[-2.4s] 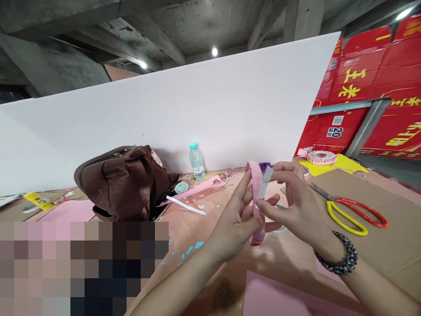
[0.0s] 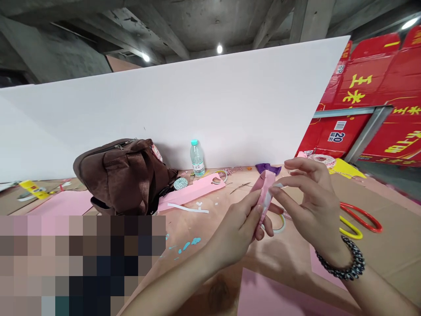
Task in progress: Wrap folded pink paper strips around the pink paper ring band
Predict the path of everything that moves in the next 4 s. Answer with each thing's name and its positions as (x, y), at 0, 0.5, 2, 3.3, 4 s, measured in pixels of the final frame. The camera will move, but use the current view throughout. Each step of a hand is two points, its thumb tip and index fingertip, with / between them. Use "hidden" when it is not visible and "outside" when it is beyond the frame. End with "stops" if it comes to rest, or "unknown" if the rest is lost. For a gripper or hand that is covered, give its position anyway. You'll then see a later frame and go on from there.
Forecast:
pink paper ring band: (262, 203) (261, 197) (246, 199) (275, 196) (256, 193)
short white tape strip: (267, 199) (267, 191) (247, 180) (257, 185) (254, 205)
left hand: (269, 203)/(280, 203) (271, 204)/(273, 212) (257, 195)/(247, 182) (261, 211)/(267, 205) (269, 219)/(255, 205)
right hand: (274, 187)/(274, 187) (267, 184)/(277, 172) (247, 208)/(246, 220) (273, 210)/(274, 222) (261, 206)/(264, 218)

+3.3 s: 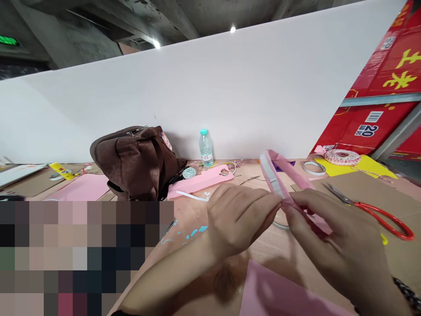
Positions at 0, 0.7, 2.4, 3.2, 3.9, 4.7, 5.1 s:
pink paper ring band: (293, 191) (269, 186) (336, 215) (334, 209) (319, 199) (327, 208) (334, 208)
short white tape strip: (272, 177) (267, 199) hidden hidden hidden hidden hidden
left hand: (274, 206)/(283, 200) (283, 215)/(268, 199) (279, 220)/(282, 218) (278, 218)/(286, 212) (277, 213)/(281, 214) (266, 209)/(269, 216) (279, 212)/(274, 213)
right hand: (289, 206)/(289, 219) (276, 200)/(278, 214) (283, 221)/(268, 213) (284, 221)/(276, 225) (280, 216)/(271, 222) (288, 214)/(275, 210) (287, 215)/(278, 206)

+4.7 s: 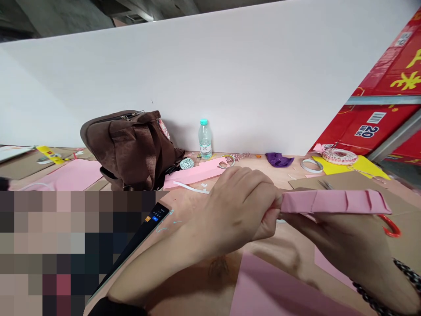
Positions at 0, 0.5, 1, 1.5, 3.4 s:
pink paper ring band: (334, 203) (341, 203) (351, 219) (324, 191) (248, 210)
left hand: (269, 201)/(272, 209) (284, 205)/(278, 205) (271, 203)/(274, 214) (248, 177)/(252, 181) unknown
right hand: (292, 207)/(279, 202) (290, 208)/(281, 199) (311, 213)/(270, 206) (296, 196)/(287, 196) (256, 193)/(256, 193)

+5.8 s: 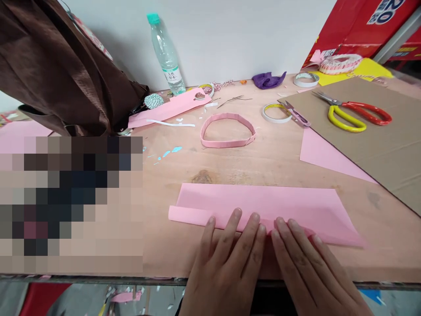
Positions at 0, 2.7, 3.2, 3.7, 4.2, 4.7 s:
pink paper sheet: (263, 211) (265, 196) (257, 165) (256, 164) (263, 173) (278, 178)
left hand: (255, 268)/(263, 232) (193, 174)/(206, 161) (207, 137)/(212, 145) (222, 113)/(225, 114) (233, 119)/(233, 123) (236, 117)/(233, 124)

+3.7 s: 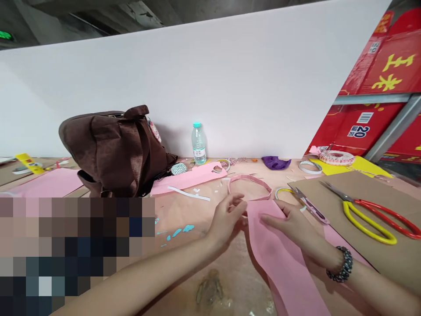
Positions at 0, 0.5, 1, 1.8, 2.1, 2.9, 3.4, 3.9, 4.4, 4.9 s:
pink paper sheet: (283, 263) (290, 276) (307, 291) (310, 293) (311, 292) outside outside outside outside outside
left hand: (247, 202)/(249, 199) (257, 208)/(256, 210) (260, 208)/(257, 214) (261, 213)/(254, 221) (260, 212)/(255, 220) (256, 269)/(255, 250) outside/(248, 273) outside/(248, 273) outside/(248, 273) (261, 308)/(264, 277)
right hand: (262, 214)/(265, 216) (263, 213)/(256, 207) (263, 211)/(261, 208) (268, 215)/(265, 213) (269, 215)/(266, 214) (275, 259)/(258, 235) (273, 297)/(255, 251) (271, 299)/(256, 252) (268, 305)/(257, 253) (272, 274)/(260, 237)

